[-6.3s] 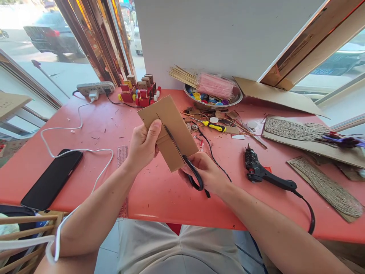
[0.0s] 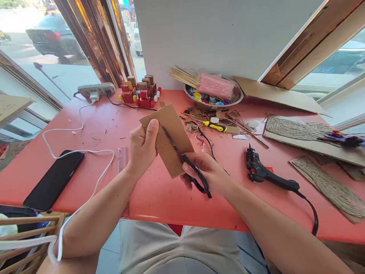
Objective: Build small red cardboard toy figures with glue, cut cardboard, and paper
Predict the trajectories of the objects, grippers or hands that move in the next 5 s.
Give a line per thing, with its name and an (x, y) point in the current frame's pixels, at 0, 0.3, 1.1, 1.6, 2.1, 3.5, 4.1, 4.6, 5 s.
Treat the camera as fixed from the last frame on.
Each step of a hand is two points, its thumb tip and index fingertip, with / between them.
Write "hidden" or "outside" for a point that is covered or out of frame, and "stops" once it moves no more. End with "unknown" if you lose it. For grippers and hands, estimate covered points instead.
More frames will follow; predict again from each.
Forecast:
brown cardboard piece with red back: (168, 139) (169, 141) (169, 140) (170, 141) (169, 141) (175, 145) (175, 145) (178, 151) (179, 151)
left hand: (164, 117)/(149, 141) (165, 117)/(154, 139) (162, 114)/(152, 137) (166, 119)/(154, 140) (165, 118)/(153, 138) (179, 123)/(158, 147) (179, 123)/(158, 147) (184, 126)/(164, 152) (187, 129)/(162, 152)
right hand: (180, 164)/(184, 175) (175, 162)/(184, 176) (176, 156)/(179, 173) (174, 159)/(173, 169) (173, 159)/(173, 171) (170, 163)/(181, 168) (172, 163)/(184, 172) (171, 161)/(183, 170) (174, 159)/(183, 168)

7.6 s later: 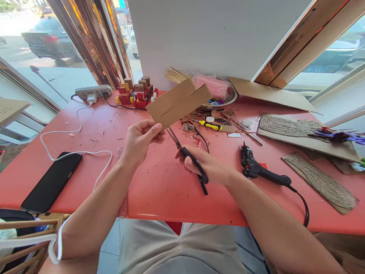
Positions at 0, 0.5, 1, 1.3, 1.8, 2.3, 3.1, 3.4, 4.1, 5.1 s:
black-handled scissors: (186, 154) (188, 154) (187, 154) (187, 154) (185, 154) (185, 154) (185, 153) (200, 143) (239, 126) (260, 122)
brown cardboard piece with red back: (177, 104) (188, 113) (188, 113) (188, 113) (186, 112) (187, 113) (193, 116) (170, 98) (191, 131) (215, 121)
left hand: (169, 125)/(159, 129) (177, 133)/(165, 135) (176, 133)/(164, 137) (177, 135)/(164, 138) (177, 133)/(163, 138) (177, 135)/(163, 140) (178, 136)/(167, 139) (163, 121)/(147, 126) (180, 129)/(167, 139) (155, 119)/(150, 127)
right hand: (181, 158)/(178, 161) (183, 155)/(180, 162) (184, 154)/(178, 161) (183, 156)/(176, 161) (176, 155)/(179, 161) (168, 155)/(182, 162) (168, 153)/(184, 163) (178, 147)/(193, 150) (197, 129)/(210, 130) (222, 122)/(231, 123)

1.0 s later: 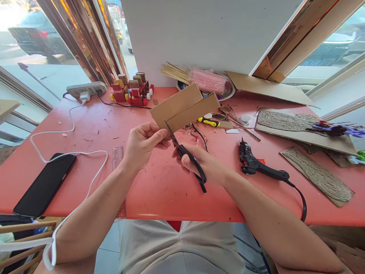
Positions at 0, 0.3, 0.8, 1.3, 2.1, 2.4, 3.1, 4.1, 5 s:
black-handled scissors: (184, 152) (184, 152) (183, 152) (182, 152) (182, 151) (197, 141) (237, 122) (258, 117) (187, 148)
brown cardboard piece with red back: (185, 110) (184, 109) (182, 109) (184, 109) (189, 112) (165, 94) (188, 128) (212, 117) (167, 138)
L-shaped cardboard offcut: hidden hidden hidden hidden hidden hidden hidden (155, 114) (162, 116)
left hand: (173, 131)/(160, 135) (173, 132)/(160, 136) (173, 131)/(159, 136) (173, 133)/(159, 138) (175, 133)/(163, 137) (159, 119)/(142, 124) (176, 126)/(163, 137) (151, 117)/(146, 125) (168, 127)/(161, 128)
right hand: (180, 153)/(176, 159) (179, 155)/(174, 160) (172, 154)/(176, 160) (164, 154)/(179, 160) (165, 151)/(181, 161) (174, 145)/(190, 148) (194, 126)/(207, 127) (219, 118)/(229, 119) (168, 157)/(180, 156)

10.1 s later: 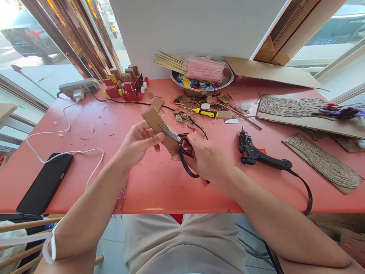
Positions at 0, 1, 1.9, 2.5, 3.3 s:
black-handled scissors: (182, 145) (182, 153) (203, 127) (186, 146) (181, 151)
brown cardboard piece with red back: (162, 132) (161, 137) (179, 136) (156, 116) (146, 112)
left hand: (175, 139)/(164, 135) (172, 128)/(160, 132) (172, 139)/(181, 135) (167, 125)/(155, 119) (163, 125)/(146, 115)
right hand: (170, 152)/(179, 148) (173, 153)/(177, 167) (171, 140)/(189, 137) (174, 147)/(176, 154) (164, 149)/(176, 161)

